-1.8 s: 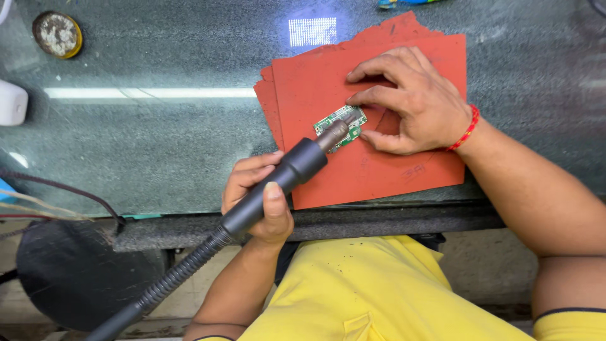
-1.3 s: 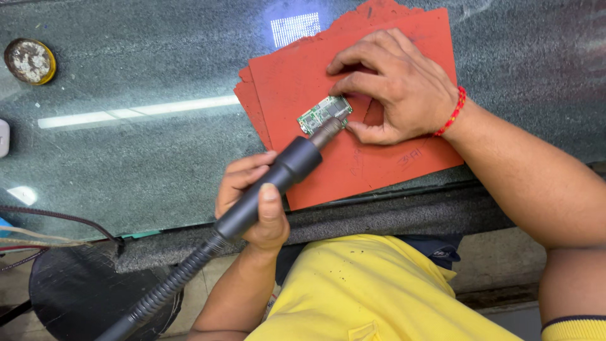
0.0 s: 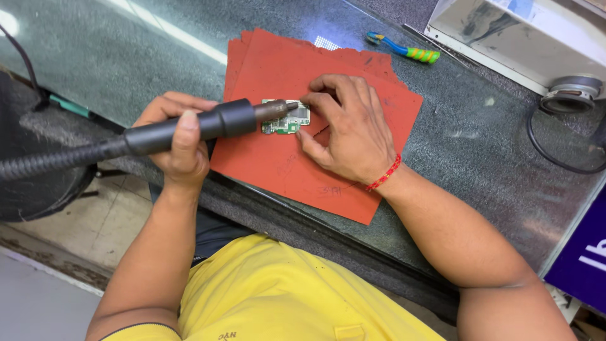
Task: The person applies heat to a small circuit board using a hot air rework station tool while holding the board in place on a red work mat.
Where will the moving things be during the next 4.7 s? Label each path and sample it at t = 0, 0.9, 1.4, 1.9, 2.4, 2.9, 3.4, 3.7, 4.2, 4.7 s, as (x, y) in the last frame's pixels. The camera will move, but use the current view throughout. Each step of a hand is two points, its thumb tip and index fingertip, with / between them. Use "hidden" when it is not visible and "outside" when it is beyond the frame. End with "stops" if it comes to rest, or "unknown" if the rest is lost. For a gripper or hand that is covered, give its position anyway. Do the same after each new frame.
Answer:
black hot air gun handpiece: (194, 127) (189, 129) (195, 125) (197, 128) (181, 125) (194, 114) (198, 118) (201, 118) (188, 109) (188, 114)
left hand: (189, 120)/(195, 122) (178, 114)/(191, 113) (188, 111)/(199, 112) (189, 110)/(199, 111) (167, 110)/(187, 116) (185, 106)/(196, 107) (184, 106)/(198, 111) (191, 108)/(203, 107) (182, 93)/(195, 100) (184, 100)/(194, 107)
right hand: (304, 135)/(306, 101) (308, 127)/(303, 102) (310, 122)/(308, 96) (311, 125)/(308, 97) (314, 120)/(311, 93) (305, 139)/(307, 103) stops

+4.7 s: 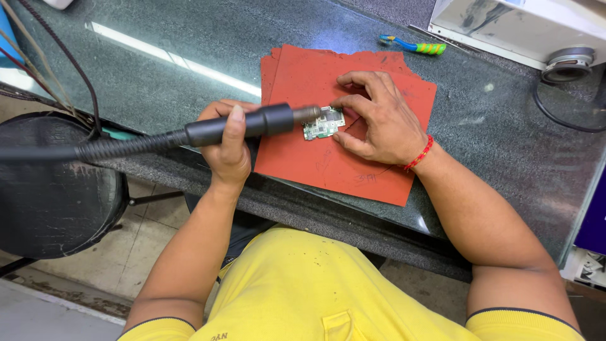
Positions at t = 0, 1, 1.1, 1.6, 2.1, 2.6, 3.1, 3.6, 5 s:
small green circuit board: (323, 123) (320, 115) (321, 113) (320, 112) (321, 113) (321, 111) (322, 111) (322, 111) (325, 114)
left hand: (240, 112)/(244, 119) (231, 117)/(235, 120) (233, 115)/(238, 117) (235, 114)/(242, 116) (245, 116)/(248, 116) (246, 119)/(249, 118) (247, 119)/(251, 119) (245, 108)/(252, 110) (233, 104)/(249, 112)
right hand: (340, 135)/(337, 105) (344, 119)/(340, 96) (345, 120)/(340, 93) (345, 118)/(339, 92) (347, 119)/(340, 94) (346, 117)/(339, 94) (346, 116)/(339, 92) (344, 118)/(342, 92) (339, 130)/(337, 97)

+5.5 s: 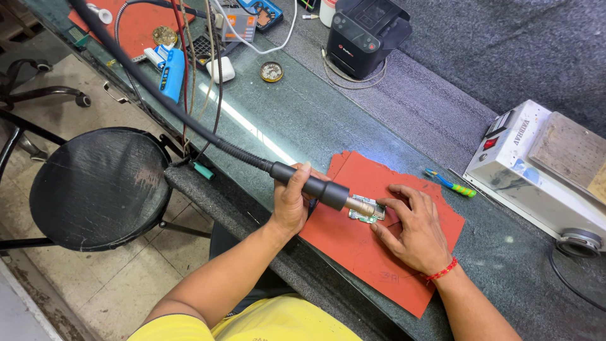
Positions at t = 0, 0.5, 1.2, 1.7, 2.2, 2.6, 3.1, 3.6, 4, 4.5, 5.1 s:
black hot air gun handpiece: (312, 185) (322, 189) (300, 171) (305, 178) (309, 185) (316, 185) (312, 182) (305, 179) (316, 190) (316, 189) (311, 183)
left hand: (307, 166)/(317, 179) (294, 167)/(327, 182) (277, 155)/(304, 165) (302, 169)/(308, 168) (306, 176)/(317, 176) (311, 184)/(326, 180) (311, 176)/(319, 174) (299, 173)/(312, 172) (315, 192)/(323, 181) (313, 190)/(323, 184) (310, 178)/(316, 177)

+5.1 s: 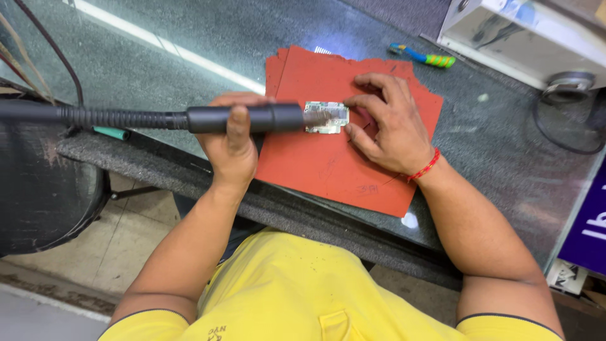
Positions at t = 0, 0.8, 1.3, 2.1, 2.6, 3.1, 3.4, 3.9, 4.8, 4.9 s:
small green circuit board: (327, 117) (332, 123) (331, 123) (330, 126) (331, 129) (328, 127) (328, 127) (329, 126) (332, 123) (334, 124)
left hand: (240, 113)/(253, 106) (230, 118)/(240, 106) (237, 119)/(249, 107) (240, 118)/(248, 102) (246, 123)/(253, 106) (250, 123)/(257, 105) (248, 120)/(254, 102) (243, 118)/(253, 102) (244, 126)/(255, 111) (240, 117)/(250, 104)

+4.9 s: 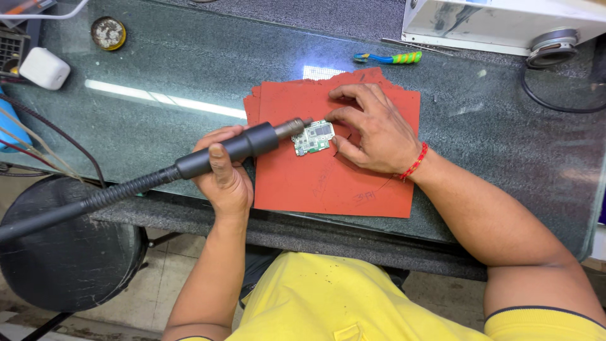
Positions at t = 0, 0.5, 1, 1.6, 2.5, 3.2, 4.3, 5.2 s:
black hot air gun handpiece: (230, 151) (227, 147) (229, 148) (237, 152) (258, 182) (226, 159) (231, 163) (238, 169)
left hand: (217, 154)/(230, 138) (214, 150)/(226, 134) (217, 156)/(230, 138) (227, 159)/(242, 140) (299, 185)/(289, 155) (258, 140)/(254, 130) (261, 146)/(254, 134) (276, 165)/(271, 143)
right hand: (335, 140)/(332, 118) (338, 142)/(331, 118) (337, 144)/(330, 120) (337, 144)/(328, 119) (317, 180)/(312, 154) (325, 157)/(317, 123) (325, 150)/(322, 120) (330, 145)/(321, 122)

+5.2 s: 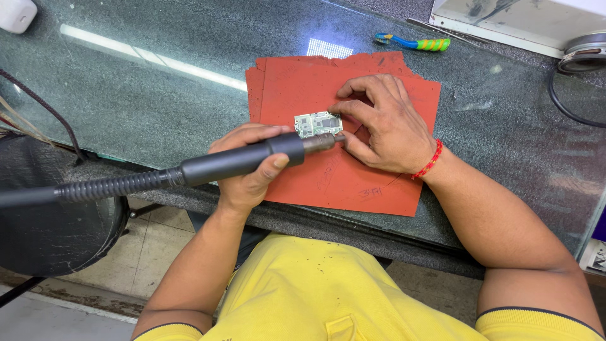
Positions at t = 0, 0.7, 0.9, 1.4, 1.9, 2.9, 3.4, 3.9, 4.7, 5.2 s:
black hot air gun handpiece: (244, 160) (246, 154) (241, 148) (240, 150) (242, 145) (235, 148) (234, 151) (237, 158) (237, 154) (235, 164)
left hand: (287, 159)/(281, 133) (288, 151)/(278, 125) (278, 137)/(266, 117) (278, 138)/(267, 117) (280, 135)/(267, 114) (269, 134)/(258, 115) (270, 136)/(260, 117) (275, 147)/(263, 126) (274, 142)/(263, 121) (270, 164)/(260, 134)

